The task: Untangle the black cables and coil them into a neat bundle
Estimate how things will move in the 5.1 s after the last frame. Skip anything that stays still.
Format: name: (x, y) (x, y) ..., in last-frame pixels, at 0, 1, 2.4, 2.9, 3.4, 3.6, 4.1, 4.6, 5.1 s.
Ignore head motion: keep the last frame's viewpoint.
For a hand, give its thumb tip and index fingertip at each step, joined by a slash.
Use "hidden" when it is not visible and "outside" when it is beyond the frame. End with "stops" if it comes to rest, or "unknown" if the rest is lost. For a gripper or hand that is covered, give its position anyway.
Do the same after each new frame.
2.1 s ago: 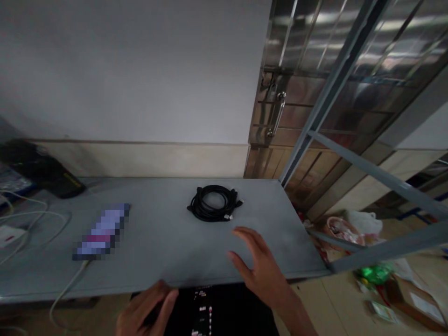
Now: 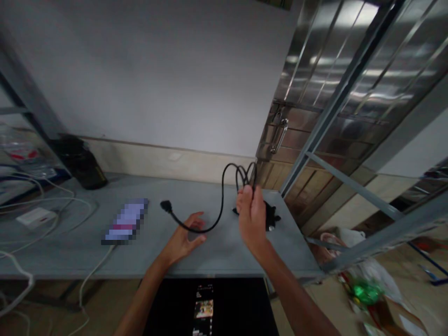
black cable: (234, 185) (206, 219) (244, 221) (247, 223) (201, 219) (197, 221) (199, 222) (200, 222) (204, 218)
left hand: (205, 234)/(204, 216) (198, 233)/(202, 225) (182, 213)/(191, 212) (182, 213)/(191, 213) (182, 212)/(192, 216) (183, 211)/(191, 218) (194, 217)/(186, 211) (190, 218)/(186, 210) (205, 230)/(205, 229)
right hand: (247, 189)/(239, 196) (193, 234)/(197, 230) (346, 193)/(336, 214) (364, 194)/(354, 219) (208, 222)/(207, 227) (188, 239)/(190, 234) (186, 247)/(190, 240) (196, 240)/(193, 238) (204, 236)/(202, 233)

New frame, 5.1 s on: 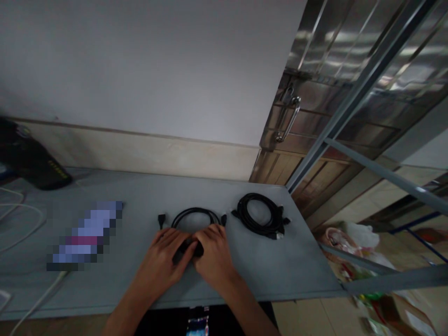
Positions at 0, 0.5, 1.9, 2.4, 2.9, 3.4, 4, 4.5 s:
black cable: (194, 227) (197, 225) (192, 217) stops
black cable: hidden hidden (260, 209) (260, 209) (286, 195) (381, 181) (261, 281) (223, 272)
left hand: (194, 244)/(194, 242) (197, 245)/(197, 241) (190, 238)/(191, 229) (188, 237)/(188, 230) (186, 236)/(187, 228) (202, 255)/(200, 237) (209, 263)/(213, 240) (226, 292)/(227, 273)
right hand: (195, 248)/(192, 245) (205, 243)/(205, 235) (251, 227)/(253, 223) (252, 224)/(256, 223) (307, 180)/(302, 195) outside (339, 273)/(314, 301) unknown

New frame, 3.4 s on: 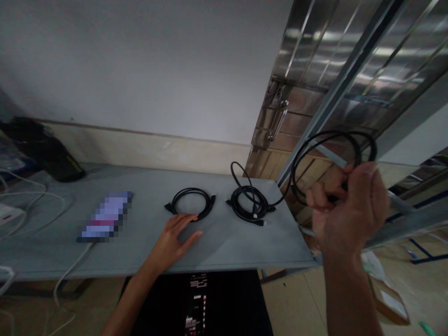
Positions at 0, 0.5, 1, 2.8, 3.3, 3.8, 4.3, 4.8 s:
black cable: (308, 168) (238, 233) (217, 245) (226, 216) (233, 232) (187, 272) (199, 253) (220, 240)
left hand: (200, 233)/(199, 220) (205, 232)/(209, 220) (219, 259)/(220, 247) unknown
right hand: (370, 155)/(347, 179) (283, 223)/(273, 247) unknown

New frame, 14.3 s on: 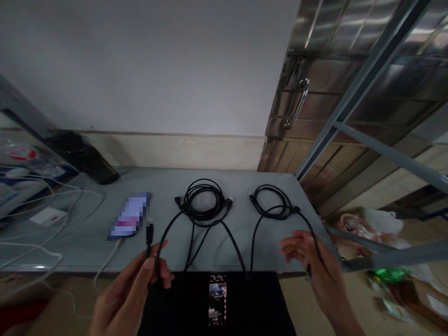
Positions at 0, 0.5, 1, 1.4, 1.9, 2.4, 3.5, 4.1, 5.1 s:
black cable: (231, 245) (233, 243) (235, 241) (214, 245) (217, 223) (200, 184) (203, 194) stops

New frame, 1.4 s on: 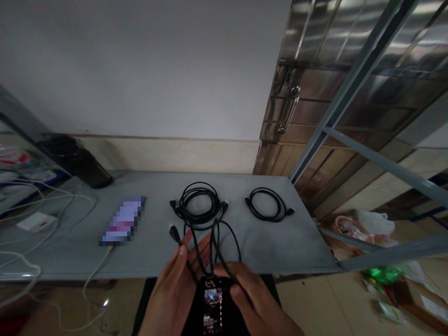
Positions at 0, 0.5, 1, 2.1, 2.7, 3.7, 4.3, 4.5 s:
black cable: (209, 248) (212, 226) (196, 188) (199, 198) stops
left hand: (187, 246)/(195, 232) (196, 211)/(210, 205) (186, 183)/(186, 187) (188, 190)/(181, 194) (172, 184)/(171, 188) (165, 185)/(171, 188) stops
right hand: (227, 290)/(214, 271) (198, 271)/(205, 254) (202, 206)/(203, 202) (212, 188)/(212, 193) (217, 184)/(217, 193) (217, 184)/(217, 193) (253, 221)/(258, 211) (257, 219)/(261, 221)

